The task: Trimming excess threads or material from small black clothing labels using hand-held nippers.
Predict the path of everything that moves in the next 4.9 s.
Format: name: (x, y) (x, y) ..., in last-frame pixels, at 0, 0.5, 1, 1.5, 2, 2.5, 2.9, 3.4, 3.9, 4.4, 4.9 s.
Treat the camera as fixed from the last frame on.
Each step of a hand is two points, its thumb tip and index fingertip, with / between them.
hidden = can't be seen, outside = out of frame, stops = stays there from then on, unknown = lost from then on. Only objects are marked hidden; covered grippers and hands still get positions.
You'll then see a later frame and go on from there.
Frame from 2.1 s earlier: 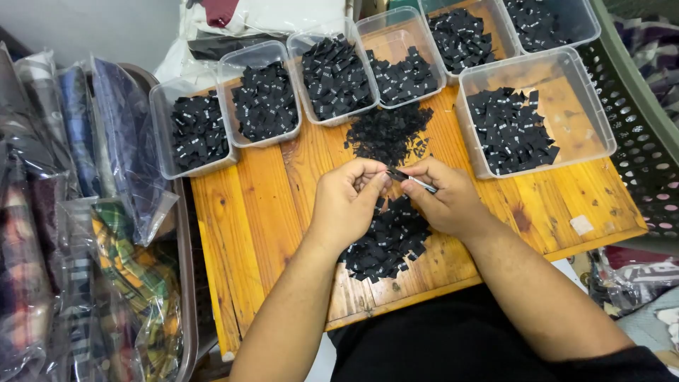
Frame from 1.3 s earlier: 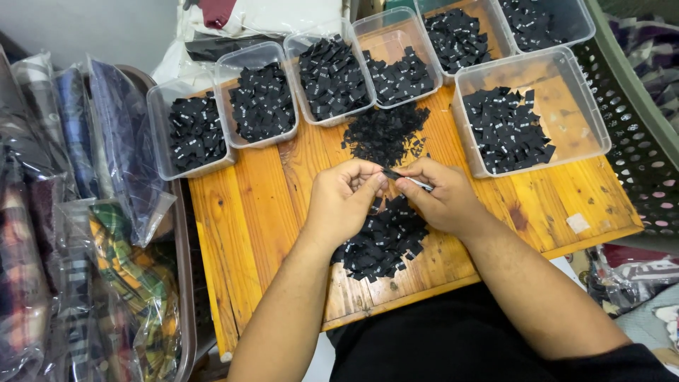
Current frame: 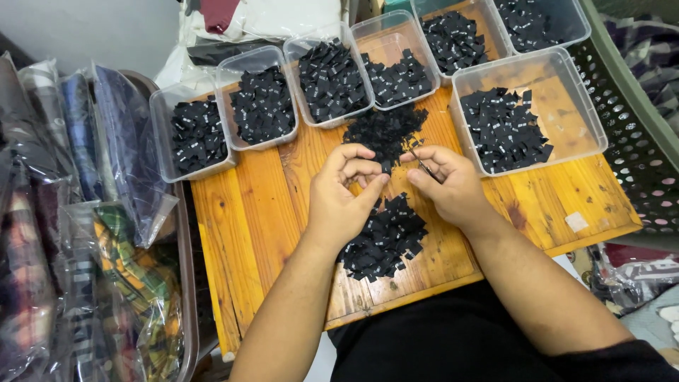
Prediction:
small metal thread nippers: (424, 167) (423, 170) (416, 169) (416, 179) (415, 180) (420, 169) (439, 175) (537, 140) (482, 159) (455, 178) (416, 169)
large clear plastic tub of labels: (527, 111) (527, 111) (527, 111) (527, 111) (527, 111) (527, 111) (527, 111) (535, 106) (530, 110) (516, 124) (516, 124)
small black clothing label: (386, 171) (397, 176) (390, 164) (389, 169) (389, 170) (390, 165) (410, 177) hidden hidden hidden hidden
left hand: (385, 176)/(373, 156) (397, 184)/(396, 165) (380, 169)/(381, 162) (385, 171)/(386, 170) (389, 172)/(389, 171) (384, 170)/(388, 161) (373, 173)/(380, 158) (366, 202)/(376, 203) (373, 185)/(380, 182) (381, 176)/(377, 163) (372, 171)/(374, 164)
right hand: (410, 172)/(405, 156) (407, 169)/(404, 164) (416, 166)/(404, 157) (406, 177)/(399, 167) (404, 177)/(399, 169) (408, 171)/(404, 153) (419, 171)/(421, 166) (532, 141)/(526, 121) (482, 164)/(485, 156) (434, 179)/(438, 159) (397, 168)/(394, 157)

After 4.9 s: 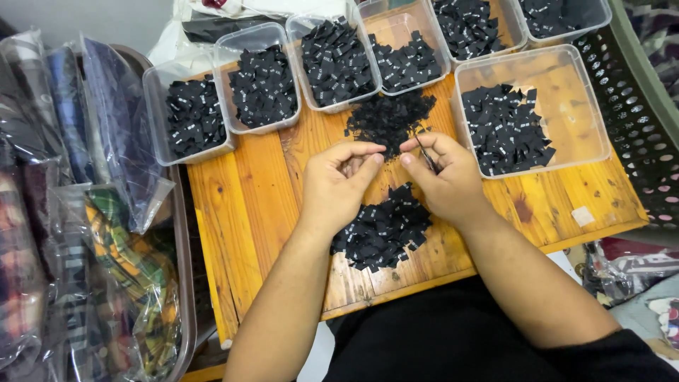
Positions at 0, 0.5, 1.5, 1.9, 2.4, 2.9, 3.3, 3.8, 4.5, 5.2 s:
small metal thread nippers: (425, 156) (416, 165) (419, 171) (421, 170) (422, 150) (417, 152) (414, 157) (413, 165) (413, 166) (418, 167)
left hand: (381, 157)/(383, 149) (380, 153)/(382, 157) (385, 160)/(389, 163) (385, 158)/(388, 159) (382, 154)/(387, 149) (375, 154)/(376, 143) (381, 153)/(379, 138) (378, 151)/(379, 141) (384, 154)/(385, 146) (385, 151)/(385, 147)
right hand: (406, 154)/(403, 143) (409, 162)/(399, 154) (401, 165)/(396, 159) (401, 161)/(398, 163) (418, 150)/(407, 139) (417, 152)/(405, 144) (414, 155)/(402, 147) (403, 157)/(389, 151) stops

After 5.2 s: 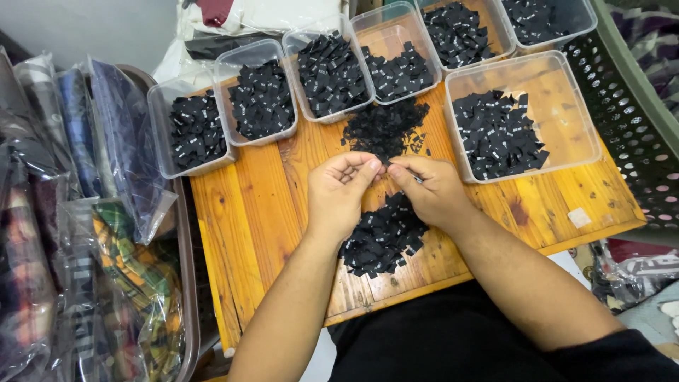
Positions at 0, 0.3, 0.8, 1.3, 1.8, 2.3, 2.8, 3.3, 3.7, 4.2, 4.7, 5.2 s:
small metal thread nippers: (411, 174) (413, 159) (419, 160) (490, 146) (456, 181) (410, 179) (420, 174) (418, 166) (421, 164) (423, 165) (417, 169) (420, 158)
small black clothing label: hidden hidden hidden hidden hidden hidden hidden hidden hidden (391, 174) (388, 170) (377, 155)
left hand: (377, 159)/(377, 155) (375, 160)/(377, 150) (388, 173)/(386, 155) (383, 194)/(381, 182) (385, 196)/(387, 186) (385, 203)/(386, 198) (381, 175)/(384, 168) (364, 158)/(375, 136) (397, 197)/(397, 188) (388, 186)/(391, 178) (388, 179)/(388, 165) (368, 159)/(373, 151)
right hand: (391, 162)/(380, 162) (409, 154)/(390, 151) (400, 160)/(396, 156) (469, 134)/(465, 137) (430, 179)/(430, 161) (404, 181)/(399, 169) (402, 173)/(397, 167) (404, 166)/(404, 151) (417, 162)/(413, 147) (411, 164)/(404, 154) (397, 172)/(394, 165) (405, 157)/(401, 158)

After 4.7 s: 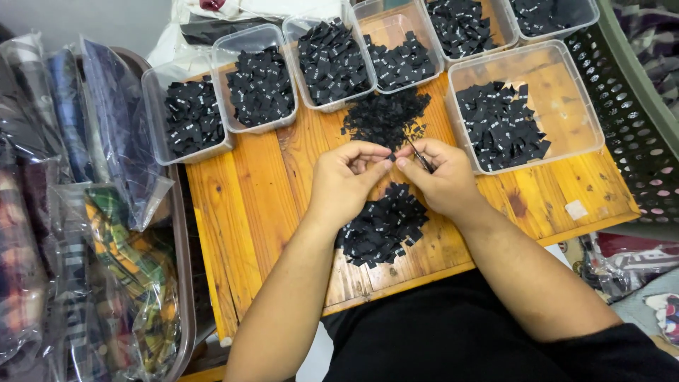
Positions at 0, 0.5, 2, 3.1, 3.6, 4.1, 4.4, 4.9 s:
small metal thread nippers: (420, 156) (424, 145) (407, 158) (408, 162) (409, 164) (411, 162) (411, 154) (417, 148)
small black clothing label: (392, 157) (380, 141) (393, 150) (394, 154) (391, 155) (390, 154) (387, 150) (367, 149)
left hand: (391, 166)/(391, 151) (372, 145)/(377, 137) (387, 151)/(384, 144) (386, 156)/(386, 151) (383, 156)/(382, 153) (388, 152)/(384, 146) (381, 151)/(379, 141) (376, 148)/(380, 137)
right hand: (400, 159)/(398, 152) (409, 144)/(404, 145) (406, 161)/(401, 147) (406, 164)/(402, 153) (404, 163)/(399, 155) (400, 160)/(396, 157) (404, 155)/(399, 145) (415, 147)/(407, 136)

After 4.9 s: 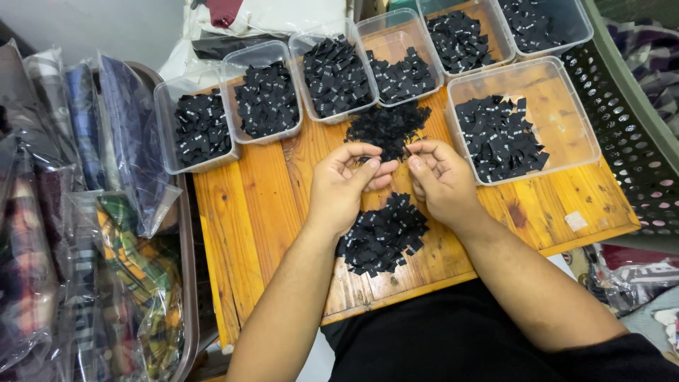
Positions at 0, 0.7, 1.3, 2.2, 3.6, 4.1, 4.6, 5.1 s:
small metal thread nippers: (417, 159) (419, 165) (420, 164) (409, 170) (424, 165) (418, 159) (413, 172) (413, 173)
small black clothing label: (368, 160) (392, 159) stops
left hand: (377, 160)/(381, 149) (388, 164)/(386, 155) (391, 166)/(390, 160) (387, 160)/(386, 155) (387, 165)/(390, 152) (390, 165)/(394, 157) (387, 166)/(389, 160) (386, 166)/(387, 160)
right hand: (414, 158)/(407, 148) (404, 169)/(401, 159) (405, 169)/(403, 155) (407, 173)/(401, 160) (403, 164)/(401, 151) (413, 163)/(408, 148) (409, 173)/(405, 163) (407, 174)/(404, 165)

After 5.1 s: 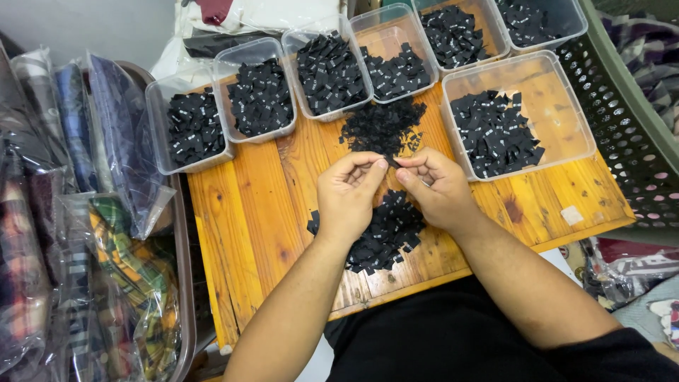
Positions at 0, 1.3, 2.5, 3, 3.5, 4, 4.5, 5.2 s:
small metal thread nippers: (408, 170) (519, 146) (420, 174) (425, 159) (428, 160) (428, 157) (426, 161) (408, 167)
left hand: (381, 163)/(383, 158) (369, 185)/(380, 181) (385, 179)/(384, 170) (380, 162)/(378, 159) (380, 167)/(385, 156) (382, 165)/(375, 166) (402, 174)/(401, 161) (378, 159)/(380, 154)
right hand: (403, 171)/(400, 162) (504, 138)/(507, 141) (401, 178)/(401, 171) (411, 171)/(410, 168) (411, 171)/(409, 167) (410, 171)/(410, 168) (403, 173)/(404, 171) (409, 168)/(396, 164)

